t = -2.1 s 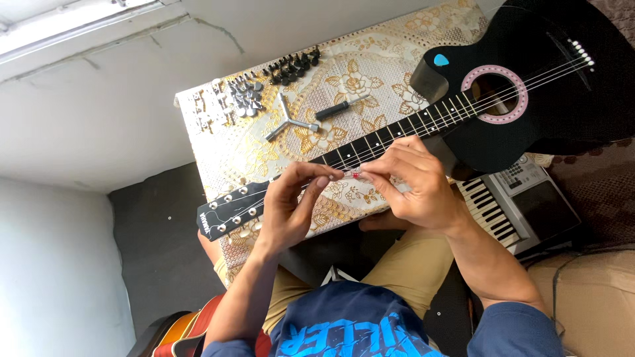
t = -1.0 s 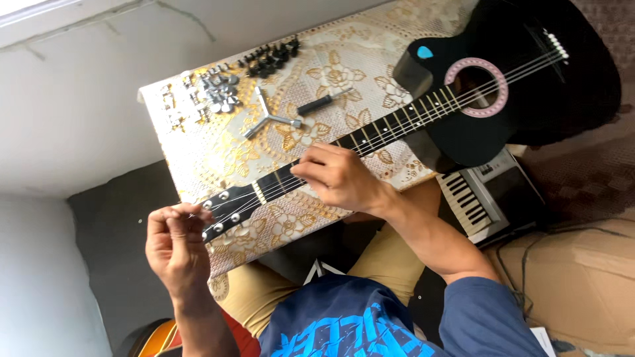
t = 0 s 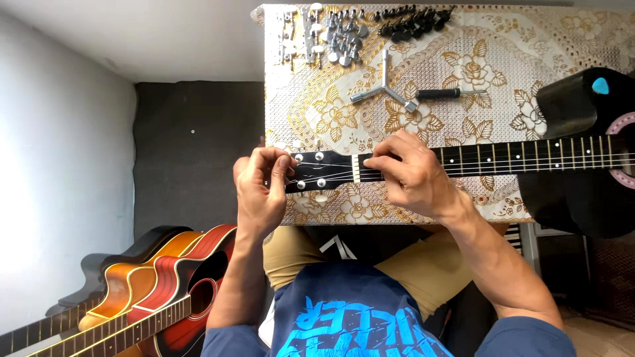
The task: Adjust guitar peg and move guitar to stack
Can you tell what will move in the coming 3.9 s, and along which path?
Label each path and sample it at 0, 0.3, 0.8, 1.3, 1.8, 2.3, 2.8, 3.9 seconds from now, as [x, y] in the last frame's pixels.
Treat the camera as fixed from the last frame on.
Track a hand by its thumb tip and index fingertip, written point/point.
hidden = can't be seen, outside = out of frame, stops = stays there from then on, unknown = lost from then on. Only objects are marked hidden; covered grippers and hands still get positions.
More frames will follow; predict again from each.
thin metal guitar string: [339, 165] [336, 164] [294, 162] [293, 157] [297, 166] [303, 171] [298, 162] [303, 162]
left hand: [286, 157]/[289, 160] [281, 152]/[286, 158] [283, 156]/[288, 159] [283, 155]/[287, 157] [276, 159]/[276, 158] [299, 175]/[295, 171] [290, 167]/[291, 163] [294, 165]/[294, 160]
right hand: [379, 160]/[372, 170] [374, 163]/[368, 170] [306, 168]/[300, 167] [304, 159]/[298, 165] [311, 157]/[315, 165] [314, 169]/[317, 174] [302, 161]/[312, 159] [304, 153]/[310, 154]

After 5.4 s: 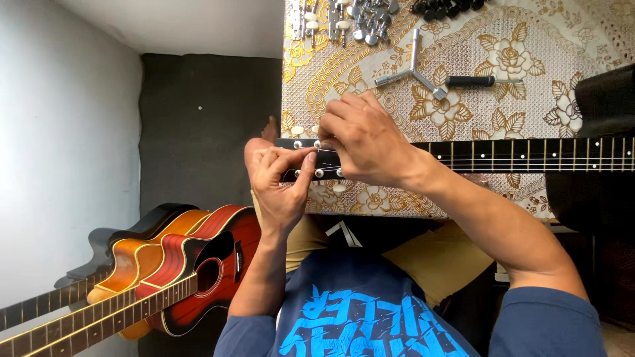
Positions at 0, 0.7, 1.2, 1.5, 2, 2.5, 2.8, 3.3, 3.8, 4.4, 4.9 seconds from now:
left hand: [314, 155]/[313, 149] [314, 153]/[313, 148] [315, 154]/[314, 148] [314, 154]/[314, 147] [317, 152]/[317, 146] [317, 151]/[306, 136] [320, 150]/[312, 139] [320, 149]/[315, 141] [318, 148]/[314, 142] [309, 145]/[309, 138] [316, 140]/[317, 137]
right hand: [320, 140]/[330, 141] [318, 140]/[331, 142] [320, 142]/[333, 143] [319, 142]/[333, 143] [327, 132]/[333, 138] [339, 128]/[341, 144] [340, 121]/[339, 136] [332, 137]/[334, 140] [319, 137]/[328, 140] [325, 137]/[329, 148] [320, 140]/[326, 149]

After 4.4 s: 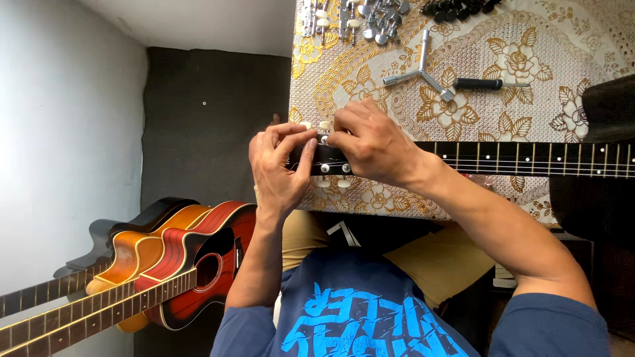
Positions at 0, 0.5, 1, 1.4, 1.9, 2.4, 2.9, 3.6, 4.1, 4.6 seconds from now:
thin metal guitar string: [323, 142] [324, 137] [336, 142] [336, 141] [333, 144] [334, 144] [336, 149] [338, 147] [324, 143] [323, 143]
left hand: [317, 140]/[318, 133] [324, 136]/[325, 133] [310, 120]/[311, 122] [305, 114]/[307, 119] [299, 111]/[305, 118] [300, 115]/[305, 112] [319, 137]/[319, 137] [318, 135]/[314, 137] [314, 134]/[309, 140] [314, 128]/[310, 132]
right hand: [333, 133]/[337, 144] [328, 135]/[333, 145] [353, 141]/[351, 139] [353, 140]/[353, 144] [343, 136]/[345, 136] [315, 125]/[321, 125] [350, 137]/[355, 129] [353, 146]/[353, 139] [337, 138]/[338, 140] [333, 136]/[338, 133]

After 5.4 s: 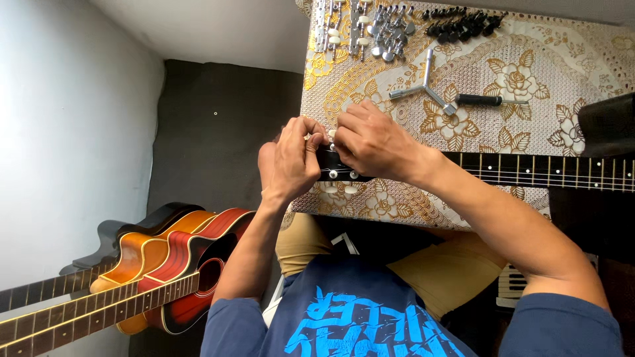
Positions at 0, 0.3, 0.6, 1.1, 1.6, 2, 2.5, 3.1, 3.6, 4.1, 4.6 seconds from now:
left hand: [321, 133]/[320, 142] [319, 134]/[318, 141] [319, 134]/[317, 142] [316, 136]/[315, 143] [316, 132]/[316, 139] [328, 144]/[328, 143] [332, 145]/[330, 143] [330, 143]/[324, 143] [329, 141]/[323, 141] [326, 140]/[322, 138] [324, 135]/[318, 133]

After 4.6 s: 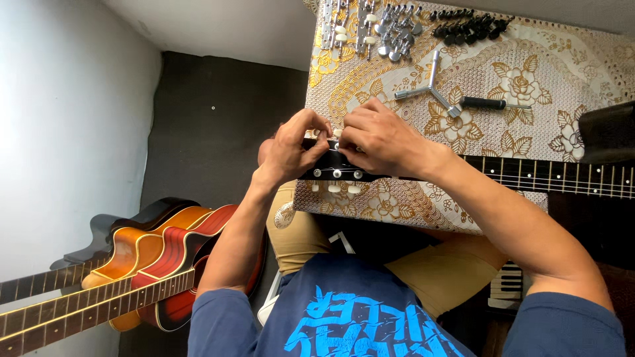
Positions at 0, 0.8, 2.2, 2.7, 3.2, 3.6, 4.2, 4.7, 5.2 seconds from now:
thin metal guitar string: [335, 149] [336, 151] [357, 151] [355, 151] [377, 158] [382, 158] [358, 151] stops
left hand: [330, 134]/[324, 132] [327, 130]/[324, 128] [332, 126]/[329, 125] [333, 125]/[331, 124] [348, 131]/[350, 132] [351, 132]/[354, 132] [345, 130]/[350, 123] [345, 143]/[339, 143] [350, 142]/[349, 140]
right hand: [342, 147]/[349, 145] [343, 148]/[349, 147] [379, 140]/[375, 138] [374, 157]/[375, 159] [393, 148]/[388, 149] [408, 152]/[406, 149] [357, 137]/[358, 138] [351, 129]/[349, 134] [355, 127]/[356, 135]

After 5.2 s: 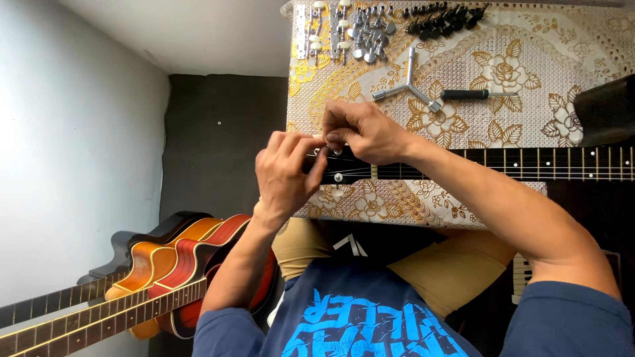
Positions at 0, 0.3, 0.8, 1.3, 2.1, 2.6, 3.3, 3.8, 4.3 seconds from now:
left hand: [324, 148]/[322, 146] [304, 133]/[305, 131] [316, 137]/[320, 144] [315, 146]/[325, 143] [323, 143]/[321, 142] [319, 143]/[319, 146] [329, 147]/[311, 149] [317, 142]/[324, 147] [328, 143]/[312, 149]

